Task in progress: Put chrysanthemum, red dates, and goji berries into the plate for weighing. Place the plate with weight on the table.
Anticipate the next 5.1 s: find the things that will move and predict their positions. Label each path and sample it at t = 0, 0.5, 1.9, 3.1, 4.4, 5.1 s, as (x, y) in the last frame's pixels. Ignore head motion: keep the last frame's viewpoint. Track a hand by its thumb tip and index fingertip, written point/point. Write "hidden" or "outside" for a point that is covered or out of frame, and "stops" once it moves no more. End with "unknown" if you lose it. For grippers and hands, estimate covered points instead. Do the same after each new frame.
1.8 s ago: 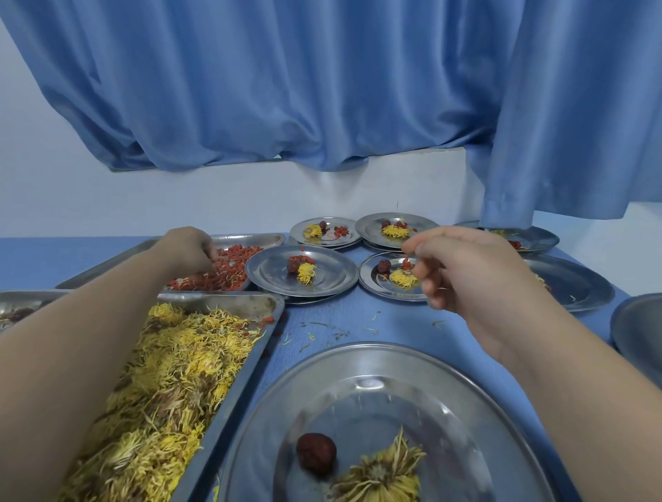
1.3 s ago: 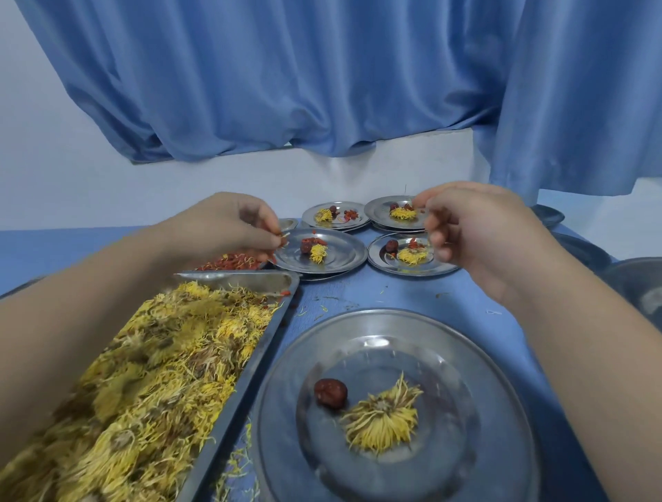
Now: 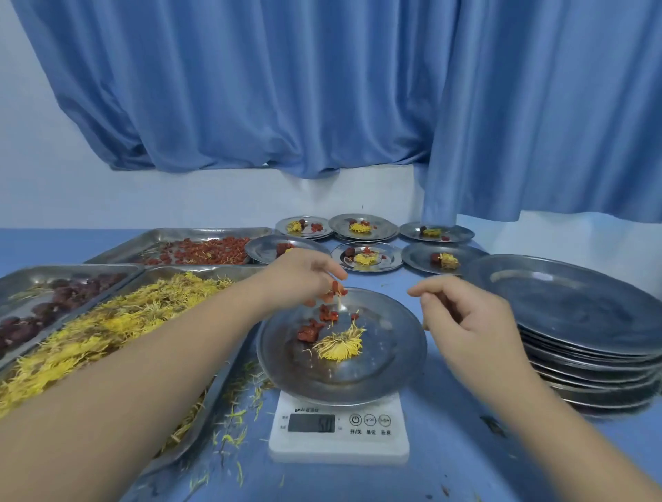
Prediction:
round steel plate: (341, 345) (341, 345) (344, 335) (361, 249) (356, 257) (356, 257)
round steel plate: (564, 302) (564, 302) (564, 302) (564, 302) (564, 302) (542, 282)
pinch of red goji berries: (331, 305) (365, 244) stops
left hand: (332, 281)/(348, 277) (331, 276)/(340, 276) (239, 281)/(247, 278) (218, 279)/(244, 272) (278, 321)/(291, 317) (236, 344)/(259, 340)
right hand: (422, 296)/(407, 297) (416, 328)/(401, 331) (414, 340)/(417, 332) (387, 264)/(388, 256) (486, 285)/(485, 281) (555, 329)/(548, 331)

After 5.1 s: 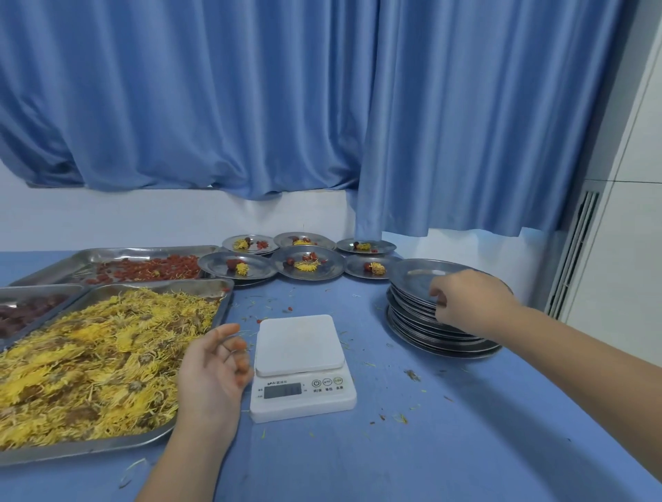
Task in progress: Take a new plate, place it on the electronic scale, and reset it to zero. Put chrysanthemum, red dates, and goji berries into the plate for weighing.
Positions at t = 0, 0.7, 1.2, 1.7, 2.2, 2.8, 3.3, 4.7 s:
round steel plate: (445, 282) (430, 277) (377, 269) (309, 328) (297, 326) stops
left hand: (219, 332)/(238, 327) (219, 330)/(240, 326) (214, 331)/(237, 325) (190, 332)/(219, 325) (196, 329)/(225, 324) (202, 329)/(231, 327) (223, 330)/(243, 328) (139, 304)/(145, 294)
right hand: (444, 302)/(441, 305) (437, 280)/(440, 286) (404, 298)/(403, 303) (355, 365)/(339, 370) (348, 376)/(355, 382) (342, 399)/(341, 390) (331, 400)/(340, 389) (286, 352)/(305, 355)

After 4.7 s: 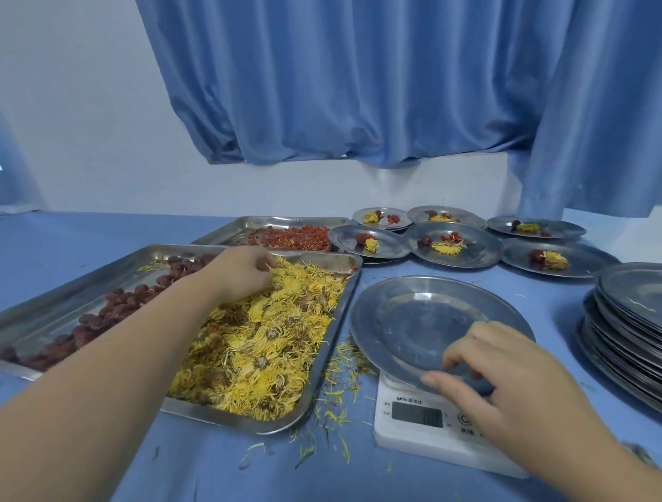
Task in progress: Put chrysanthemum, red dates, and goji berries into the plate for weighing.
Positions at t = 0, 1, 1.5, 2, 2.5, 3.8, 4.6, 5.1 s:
clump of yellow chrysanthemum flowers: hidden (284, 274) (284, 278) (373, 301) (435, 330) stops
left hand: (271, 274)/(278, 264) (281, 259)/(297, 262) (297, 262)/(304, 272) (397, 271)/(410, 279) (439, 273)/(445, 276) (292, 279)/(285, 284) (143, 292)/(160, 289) (153, 299)/(160, 297)
right hand: (429, 373)/(453, 379) (444, 355)/(463, 381) (446, 354)/(466, 382) (487, 321)/(507, 352) (486, 321)/(506, 352) (427, 355)/(447, 387) (299, 353)/(328, 379) (310, 342)/(333, 369)

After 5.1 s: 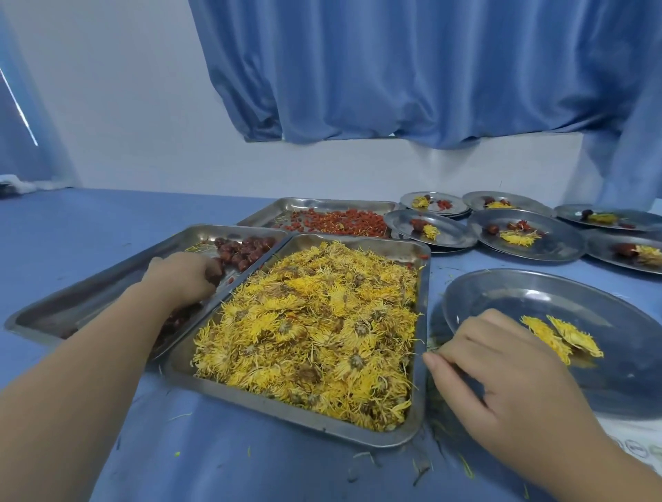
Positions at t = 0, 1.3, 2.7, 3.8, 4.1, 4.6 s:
left hand: (210, 283)/(217, 281) (481, 280)/(466, 272) (353, 235)/(368, 243) (350, 219)/(360, 217) (351, 219)/(362, 218) (358, 217)/(365, 214)
right hand: (431, 345)/(451, 376) (593, 225)/(575, 259) (538, 209)/(540, 231) (538, 212)/(541, 232) (536, 214)/(541, 233) (541, 208)/(546, 229)

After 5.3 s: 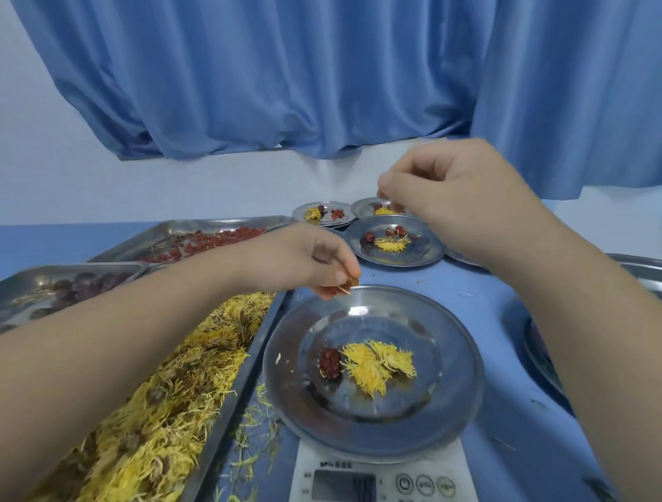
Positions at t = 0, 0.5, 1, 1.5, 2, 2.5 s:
pinch of red goji berries: (342, 285) (353, 340) stops
left hand: (343, 277)/(355, 277) (355, 297)/(367, 283) (337, 300)/(362, 289) (336, 304)/(353, 289) (340, 306)/(356, 278) (298, 292)/(315, 279)
right hand: (384, 174)/(386, 198) (458, 319)/(457, 340) (465, 341)/(464, 354) (460, 344)/(458, 357) stops

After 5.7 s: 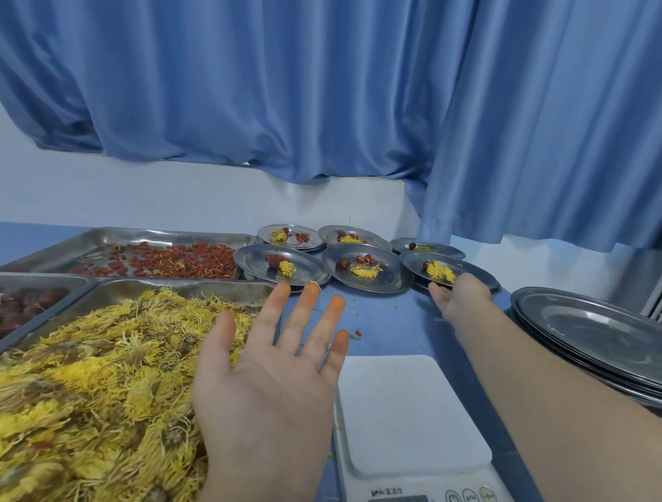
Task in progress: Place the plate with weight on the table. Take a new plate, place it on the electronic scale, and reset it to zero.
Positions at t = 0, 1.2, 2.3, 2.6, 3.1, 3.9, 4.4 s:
round steel plate: (449, 271) (464, 278) stops
round steel plate: (595, 331) (595, 331) (503, 338) (428, 378) (417, 398) (434, 411) (434, 411)
left hand: (236, 298)/(299, 277) (336, 316)/(378, 320) (297, 314)/(330, 308) (264, 315)/(299, 307) (271, 315)/(306, 307) (281, 315)/(314, 312) (294, 316)/(326, 315)
right hand: (458, 281)/(458, 281) (656, 385)/(622, 369) (593, 382)/(606, 401) (482, 432)/(490, 445) (456, 475)/(469, 473) outside outside

